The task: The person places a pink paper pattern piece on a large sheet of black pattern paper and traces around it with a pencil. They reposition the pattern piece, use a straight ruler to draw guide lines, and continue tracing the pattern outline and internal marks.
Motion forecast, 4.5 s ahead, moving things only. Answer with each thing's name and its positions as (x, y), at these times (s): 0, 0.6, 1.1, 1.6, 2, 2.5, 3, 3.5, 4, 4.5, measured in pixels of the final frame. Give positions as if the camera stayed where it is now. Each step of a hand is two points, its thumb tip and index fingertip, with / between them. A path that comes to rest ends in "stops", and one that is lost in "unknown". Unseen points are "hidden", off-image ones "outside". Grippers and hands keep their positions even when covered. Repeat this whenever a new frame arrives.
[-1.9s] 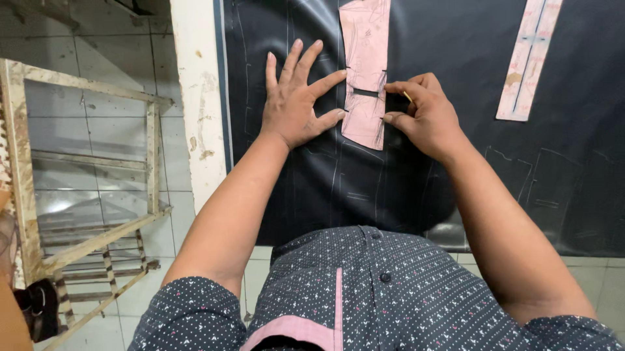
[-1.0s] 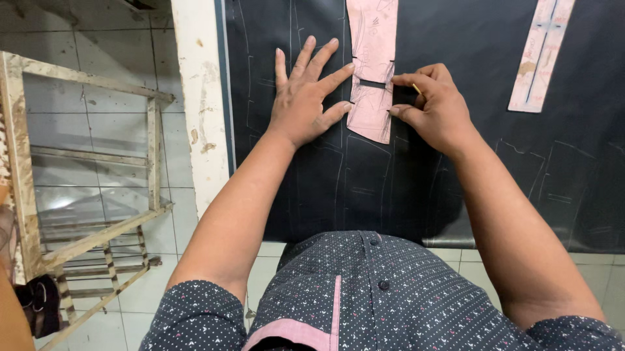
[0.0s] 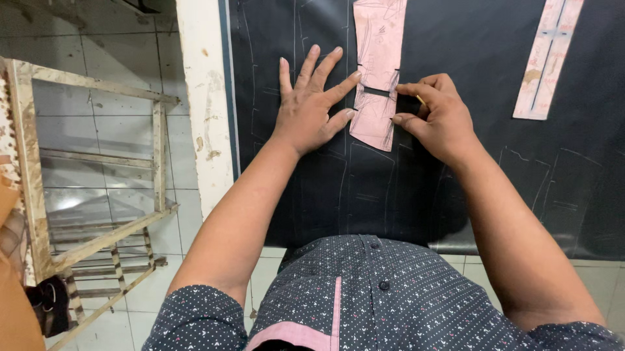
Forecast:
thin gold marking pencil: (421, 99) (421, 99) (421, 98) (421, 100) (401, 51) hidden hidden hidden hidden outside
left hand: (352, 116)/(360, 77) (354, 116)/(359, 76) (355, 116)/(360, 77) (368, 123)/(375, 108) (393, 141)/(385, 113) (401, 156)/(400, 138) (393, 145)/(390, 116) (399, 121)/(396, 110) (386, 119)/(392, 110) (385, 122)/(394, 109)
right hand: (396, 121)/(400, 89) (395, 121)/(399, 88) (396, 121)/(400, 88) (397, 121)/(402, 90) (401, 74)/(397, 71) (349, 119)/(353, 114) (362, 97)/(367, 91) (368, 45)/(375, 45) outside outside

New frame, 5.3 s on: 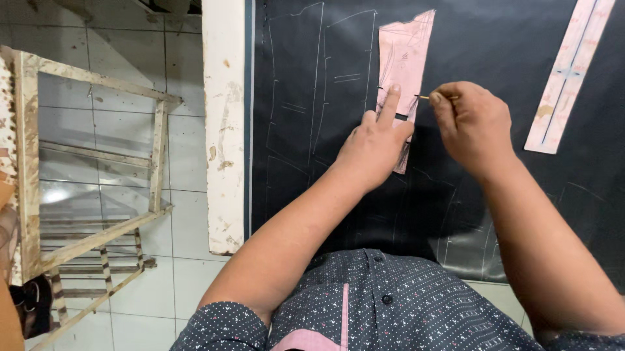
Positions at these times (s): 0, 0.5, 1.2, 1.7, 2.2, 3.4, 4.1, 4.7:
pink notched pattern piece: (400, 86) (400, 86) (400, 86) (400, 86) (400, 86) (398, 97) (480, 143) (443, 102)
thin gold marking pencil: (430, 98) (422, 135) (413, 179) (380, 164) (411, 117) (443, 147) (462, 141) (478, 136)
left hand: (398, 141)/(406, 131) (390, 136)/(398, 119) (384, 144)/(396, 110) (384, 148)/(396, 112) (388, 144)/(400, 87) (397, 137)/(372, 104) (404, 129)/(416, 121) (408, 142)/(425, 98)
right hand: (434, 91)/(441, 92) (430, 134)/(435, 131) (420, 185)/(423, 179) (385, 173)/(388, 165) (411, 119)/(412, 114) (435, 147)/(419, 143) (464, 144)/(443, 151) (452, 142)/(460, 131)

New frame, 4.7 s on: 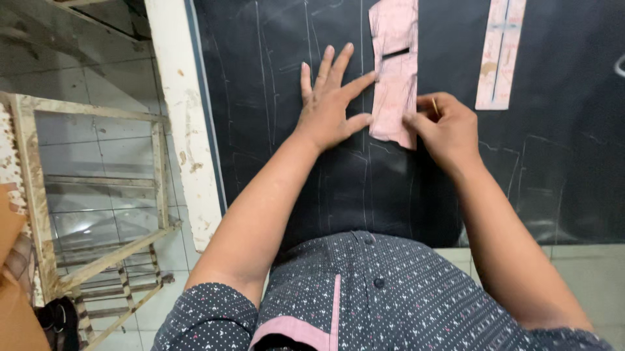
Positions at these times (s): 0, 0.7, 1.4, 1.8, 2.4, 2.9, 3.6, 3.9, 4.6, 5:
thin gold marking pencil: (435, 104) (440, 108) (442, 112) (442, 113) (439, 113) (421, 103) (396, 88) (383, 81) (377, 35) (394, 16)
left hand: (367, 122)/(374, 74) (371, 125)/(375, 77) (371, 125)/(376, 78) (372, 126)/(377, 80) (381, 120)/(389, 108) (422, 157)/(414, 130) (415, 146)/(407, 122) (419, 127)/(408, 112) (418, 123)/(413, 108) (410, 128)/(415, 119)
right hand: (409, 115)/(417, 103) (417, 116)/(416, 103) (418, 119)/(417, 105) (418, 119)/(417, 105) (419, 119)/(418, 105) (384, 118)/(385, 113) (384, 89)/(386, 86) (386, 79)/(389, 78) (382, 23)/(384, 23) (389, 1)/(387, 3)

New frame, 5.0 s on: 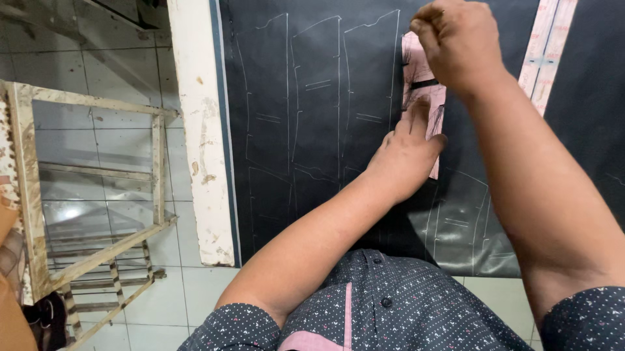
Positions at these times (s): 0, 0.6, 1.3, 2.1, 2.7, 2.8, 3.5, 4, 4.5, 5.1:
thin gold marking pencil: (427, 40) (462, 12) (453, 91) (453, 183) (416, 172) (410, 171) (435, 82) (433, 81) (450, 79) (531, 116)
left hand: (432, 153)/(437, 144) (430, 153)/(435, 144) (426, 147)/(432, 129) (407, 153)/(420, 122) (401, 142)/(421, 125) (400, 143)/(421, 125) (401, 140)/(419, 124) (401, 141)/(418, 124) (398, 143)/(417, 123) (394, 139)/(413, 120)
right hand: (424, 25)/(421, 27) (473, 13)/(472, 17) (462, 83)/(464, 82) (449, 183)/(450, 179) (417, 176)/(420, 171) (411, 176)/(414, 171) (436, 78)/(436, 78) (437, 76)/(441, 73) (461, 77)/(461, 75) (504, 120)/(557, 97)

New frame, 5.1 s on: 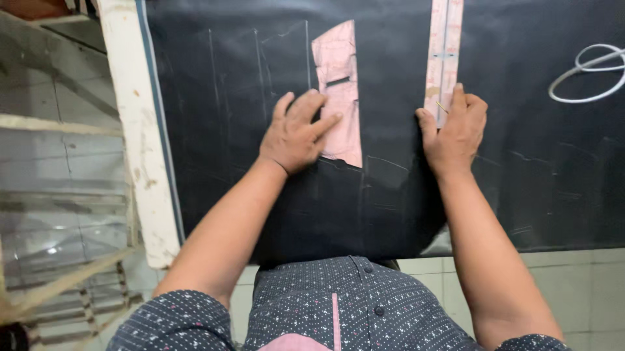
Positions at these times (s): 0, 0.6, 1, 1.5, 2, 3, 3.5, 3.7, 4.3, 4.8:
pink notched pattern piece: (339, 99) (339, 99) (339, 99) (339, 99) (334, 108) (383, 86) stops
long pink slotted ruler strip: (443, 56) (417, 78) (434, 72) (401, 90) (284, 37) stops
thin gold marking pencil: (441, 107) (453, 109) (455, 109) (457, 102) (386, 93) (422, 91) (423, 99) (423, 101) (425, 102) (427, 105)
left hand: (324, 137)/(337, 117) (354, 148)/(328, 111) (359, 148)/(330, 109) (363, 147)/(333, 111) (345, 139)/(301, 112) (366, 131)/(365, 89) stops
right hand: (420, 113)/(458, 88) (432, 125)/(455, 99) (439, 126)/(465, 105) (427, 120)/(443, 114) (371, 102)/(378, 113) (402, 104)/(402, 97) (404, 115)/(401, 96) (404, 116)/(402, 96) (406, 117)/(405, 98) (406, 118)/(408, 98)

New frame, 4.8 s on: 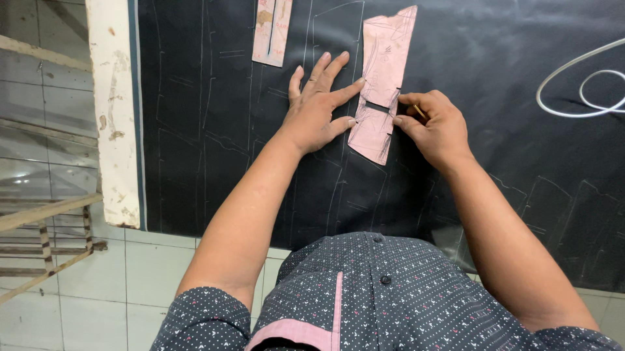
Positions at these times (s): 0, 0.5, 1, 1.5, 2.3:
left hand: (353, 126)/(364, 85) (353, 125)/(366, 84) (354, 125)/(365, 84) (354, 125)/(364, 85) (357, 121)/(374, 103)

